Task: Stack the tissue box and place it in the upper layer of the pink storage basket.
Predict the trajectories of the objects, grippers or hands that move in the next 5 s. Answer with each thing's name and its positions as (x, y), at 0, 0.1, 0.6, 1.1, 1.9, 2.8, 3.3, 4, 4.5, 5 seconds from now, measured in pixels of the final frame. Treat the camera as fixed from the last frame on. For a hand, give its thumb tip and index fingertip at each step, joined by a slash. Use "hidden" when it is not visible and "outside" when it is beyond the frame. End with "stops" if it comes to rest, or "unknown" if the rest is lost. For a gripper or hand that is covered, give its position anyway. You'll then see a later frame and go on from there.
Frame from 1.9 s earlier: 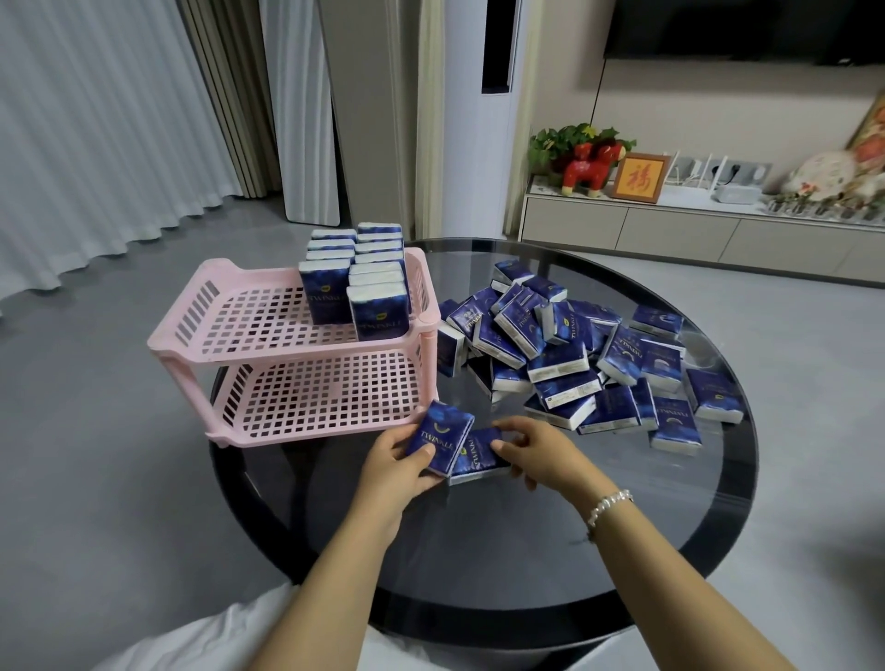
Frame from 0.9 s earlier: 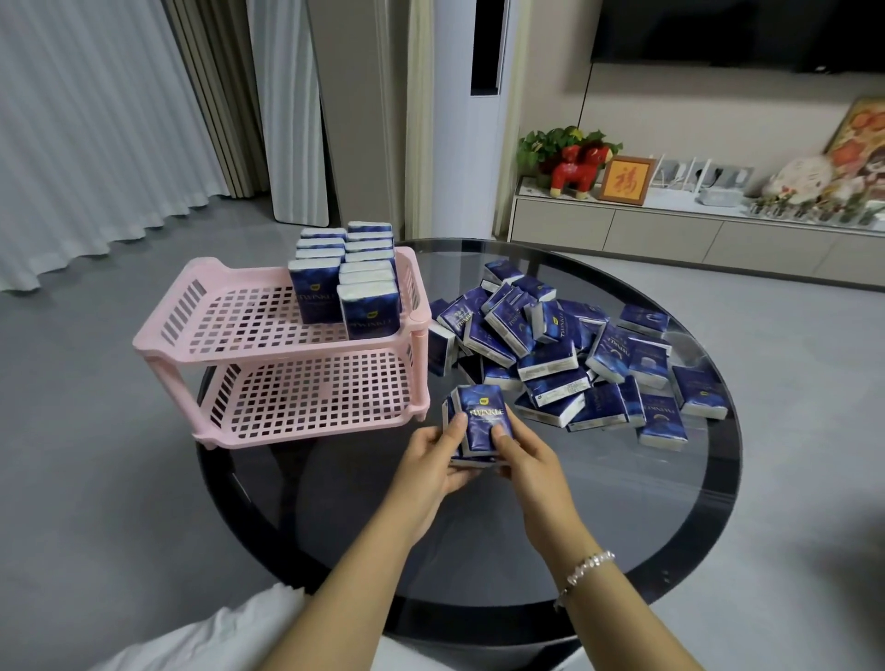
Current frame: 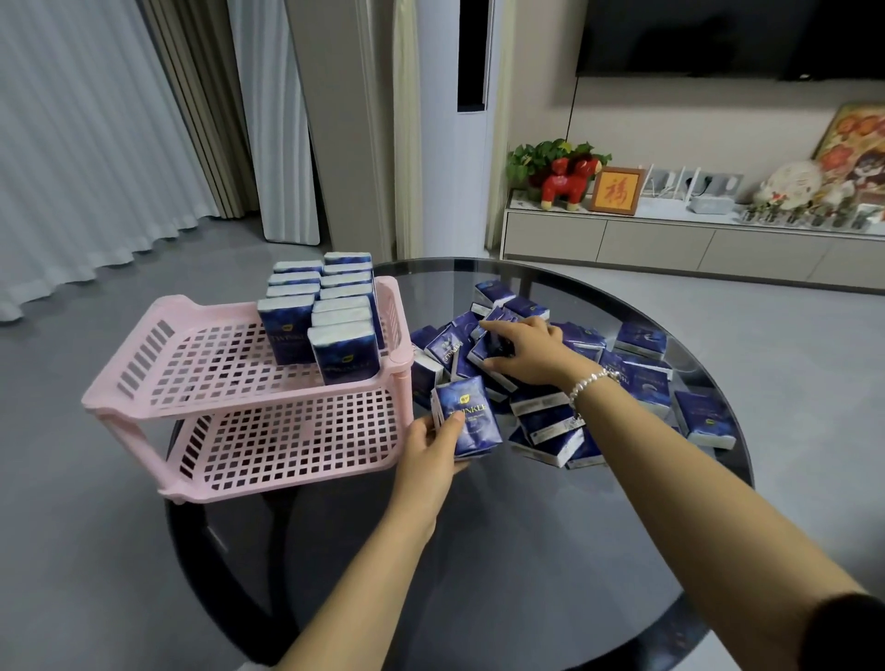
blue tissue pack: (438, 412) (438, 412) (416, 420) (369, 447) (239, 397) (284, 293) (285, 298) (288, 305) stops
blue tissue pack: (467, 416) (467, 416) (450, 424) (413, 452) (250, 401) (277, 303) (280, 309) (284, 317) stops
blue tissue pack: (496, 343) (496, 344) (500, 369) (454, 405) (297, 389) (296, 349) (294, 349) (298, 352) (288, 355) (288, 355)
left hand: (459, 416)/(458, 413) (458, 415)/(458, 412) (439, 428)/(442, 420) (405, 464)/(398, 444) (269, 402)/(267, 362) (278, 352)/(272, 291) (286, 351)/(280, 284) (291, 341)/(262, 281) (348, 342)/(364, 334) (484, 378)/(459, 357)
right hand: (479, 357)/(481, 317) (474, 358)/(478, 317) (484, 336)/(476, 341) (468, 375)/(460, 377) (296, 374)/(330, 404) (272, 318)/(271, 291) (277, 323)/(270, 302) (295, 324)/(288, 294) (431, 348)/(413, 337) (534, 371)/(532, 337)

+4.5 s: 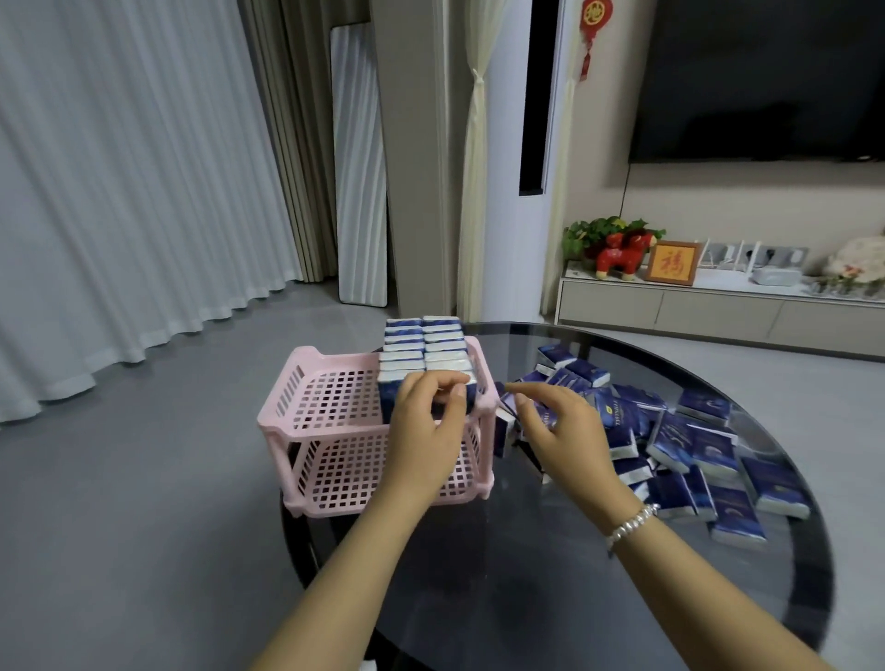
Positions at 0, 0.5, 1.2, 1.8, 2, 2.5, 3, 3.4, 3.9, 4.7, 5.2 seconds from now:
blue tissue pack: hidden (566, 421) (566, 440) (553, 464) (543, 477) (536, 485) (529, 482) (526, 481) (519, 485) stops
blue tissue pack: (600, 409) (600, 409) (597, 405) (598, 407) (581, 464) (557, 496) (551, 497) (549, 498) (548, 503) (519, 492) (517, 490)
blue tissue pack: (621, 441) (621, 441) (621, 441) (621, 441) (621, 441) (621, 441) (621, 441) (597, 443) (581, 457) (553, 486) (551, 489)
blue tissue pack: (633, 470) (633, 470) (633, 470) (633, 470) (633, 470) (633, 470) (633, 470) (633, 470) (633, 470) (633, 470) (607, 467)
left hand: (456, 385)/(467, 380) (555, 427)/(531, 408) (563, 443)/(521, 416) (552, 471)/(534, 448) (540, 477)/(538, 468) (553, 496)/(545, 481) (545, 491)/(546, 482) (542, 490)/(542, 480) (539, 491)/(535, 482) (544, 494)/(535, 475) (540, 495)/(529, 475)
right hand: (517, 395)/(502, 386) (600, 424)/(597, 394) (584, 419)/(600, 392) (573, 407)/(586, 400) (565, 445)/(588, 467) (563, 471)/(567, 519) (606, 421)/(630, 415) (591, 430)/(609, 419) (585, 454)/(582, 441) (577, 476)/(560, 496) (599, 463)/(607, 428)

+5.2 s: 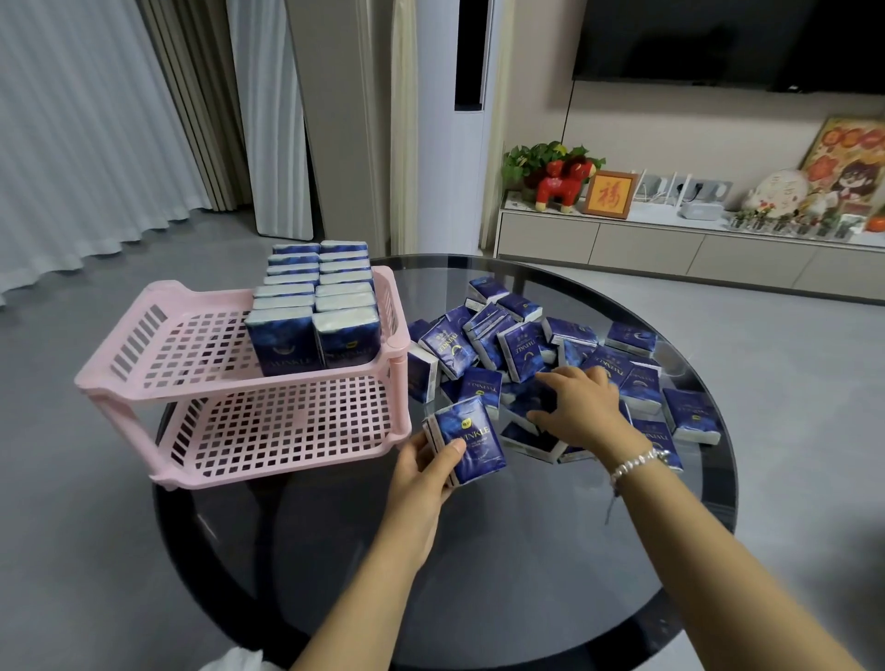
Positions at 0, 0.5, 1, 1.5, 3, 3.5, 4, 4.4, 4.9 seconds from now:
blue tissue pack: (427, 436) (424, 438) (416, 448) (380, 459) (232, 251) (242, 257) stops
blue tissue pack: (436, 440) (432, 442) (425, 450) (394, 457) (228, 257) (242, 266) stops
blue tissue pack: (470, 439) (466, 442) (450, 449) (406, 460) (216, 263) (235, 275) stops
blue tissue pack: (532, 408) (523, 421) (492, 436) (442, 447) (224, 304) (242, 314) (231, 319) stops
left hand: (459, 445)/(450, 423) (459, 448)/(448, 425) (461, 452)/(441, 429) (430, 479)/(408, 436) (216, 321)/(216, 256) (238, 325)/(216, 240) (225, 301)/(209, 238) (235, 263)/(249, 231) (461, 354)/(478, 331)
right hand: (525, 405)/(535, 366) (509, 433)/(526, 392) (486, 421)/(473, 422) (436, 432)/(424, 421) (216, 295)/(231, 239) (225, 282)/(226, 246) (226, 280)/(225, 248) (272, 256)/(265, 238) (501, 360)/(491, 344)

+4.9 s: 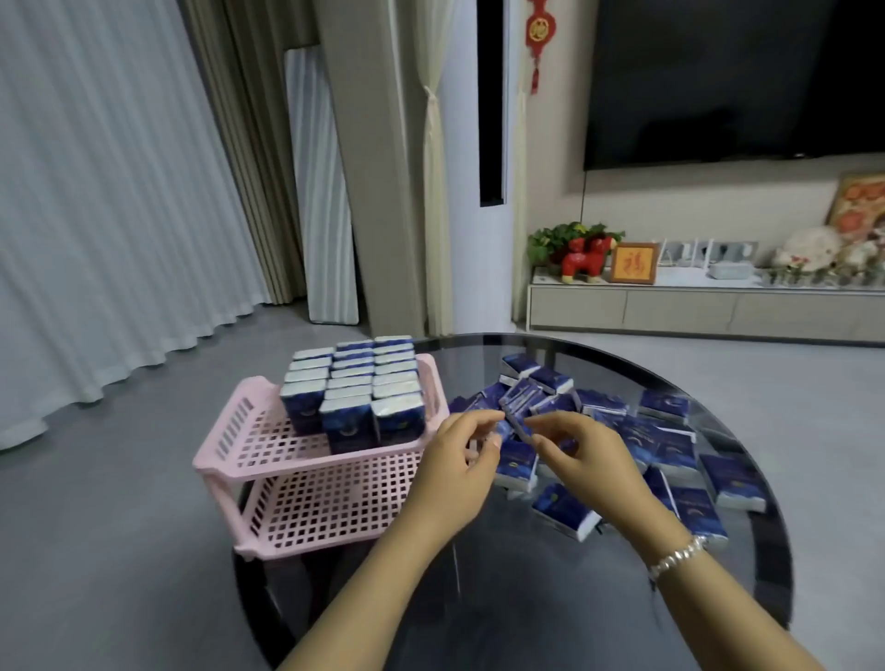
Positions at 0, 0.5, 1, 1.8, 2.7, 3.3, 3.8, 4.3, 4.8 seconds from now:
blue tissue pack: (516, 463) (518, 460) (513, 477) (511, 544) (514, 539) (510, 537) (494, 537) (499, 510) (498, 511)
blue tissue pack: (567, 510) (568, 503) (556, 510) (549, 527) (528, 530) (524, 529) (508, 532) stops
blue tissue pack: (629, 502) (629, 502) (629, 502) (629, 502) (615, 506) (606, 527) (539, 530) (519, 566) (518, 564)
left hand: (494, 430)/(507, 409) (515, 470)/(502, 470) (517, 487)/(488, 473) (495, 520)/(489, 499) (512, 517)/(511, 495) (510, 515)/(507, 493) (513, 525)/(506, 493) (518, 578)/(496, 491) (515, 588)/(481, 496)
right hand: (530, 433)/(520, 419) (567, 502)/(580, 474) (559, 520)/(574, 489) (561, 537)/(554, 516) (608, 495)/(629, 472) (590, 529)/(617, 500) (532, 513)/(525, 519) (524, 559)/(516, 487) (524, 569)/(502, 485)

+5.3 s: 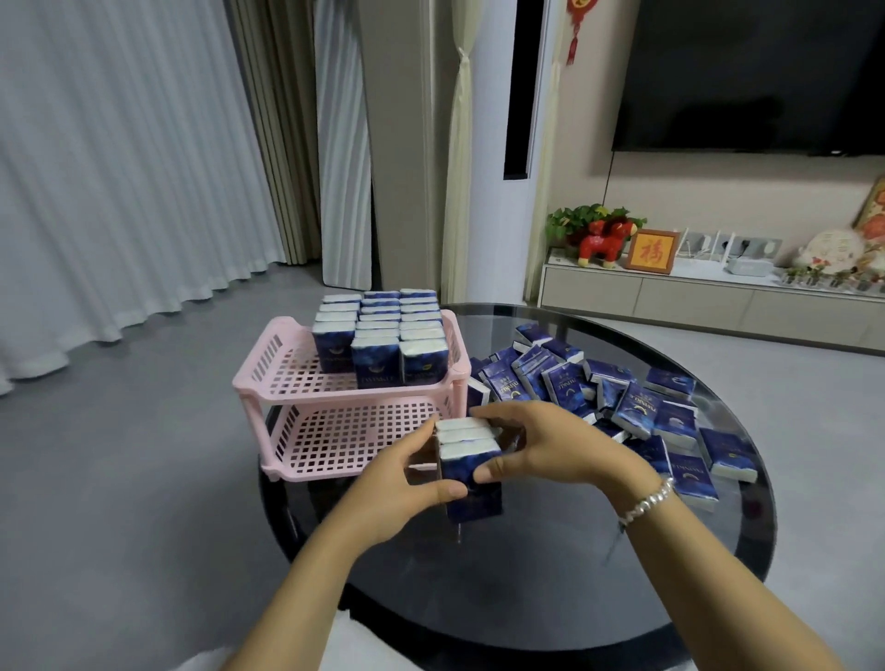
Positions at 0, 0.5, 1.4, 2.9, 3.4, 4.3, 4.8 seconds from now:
blue tissue pack: (460, 425) (332, 333) (331, 321) (332, 328) stops
blue tissue pack: (465, 436) (332, 341) stops
blue tissue pack: (472, 479) (331, 387) (324, 360) stops
blue tissue pack: (502, 383) (502, 383) (502, 383) (502, 383) (517, 403) (541, 431) (497, 451)
blue tissue pack: (564, 386) (564, 386) (564, 386) (564, 386) (567, 383) (568, 420) (522, 453)
left hand: (468, 492)/(448, 415) (322, 397)/(313, 328) (322, 367)/(322, 310) (515, 378)/(498, 349) (527, 396)/(511, 373) (543, 427)/(543, 423) (521, 451)/(513, 445)
right hand: (472, 472)/(463, 405) (327, 376)/(338, 323) (322, 348)/(328, 322) (564, 384)/(574, 347) (550, 389)/(561, 356) (582, 410)/(571, 407) (542, 437)/(528, 451)

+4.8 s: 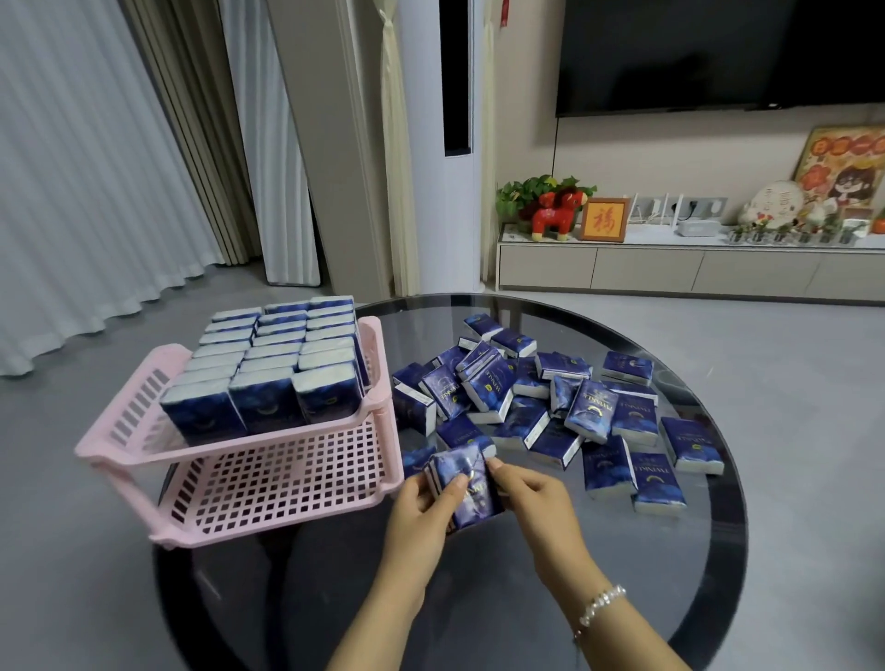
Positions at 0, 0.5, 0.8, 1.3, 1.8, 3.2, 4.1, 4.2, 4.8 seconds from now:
blue tissue pack: (437, 484) (370, 522) (368, 523) (383, 528) (392, 516) (382, 522) (371, 526) (366, 539) (372, 520)
blue tissue pack: (466, 484) (403, 524) (400, 523) (414, 524) (401, 518) (416, 563) (382, 525) (379, 538) (385, 535)
blue tissue pack: (419, 458) (419, 458) (435, 476) (468, 482) (429, 513) (417, 516) (392, 525) (389, 539) (390, 559)
blue tissue pack: (460, 432) (460, 432) (460, 432) (460, 432) (460, 432) (484, 471) (423, 526) (422, 541) (399, 597)
left hand: (464, 483)/(457, 473) (398, 514)/(401, 501) (397, 514)/(401, 498) (409, 512)/(411, 494) (422, 507)/(423, 488) (406, 510)/(412, 499) (431, 541)/(419, 500) (421, 557)/(406, 499) (411, 623)/(334, 503)
right hand: (486, 463)/(472, 482) (418, 482)/(420, 431) (427, 508)/(428, 454) (470, 487)/(469, 443) (430, 508)/(413, 456) (505, 499)/(492, 453) (426, 513)/(433, 461) (426, 546)/(426, 481) (414, 617)/(387, 495)

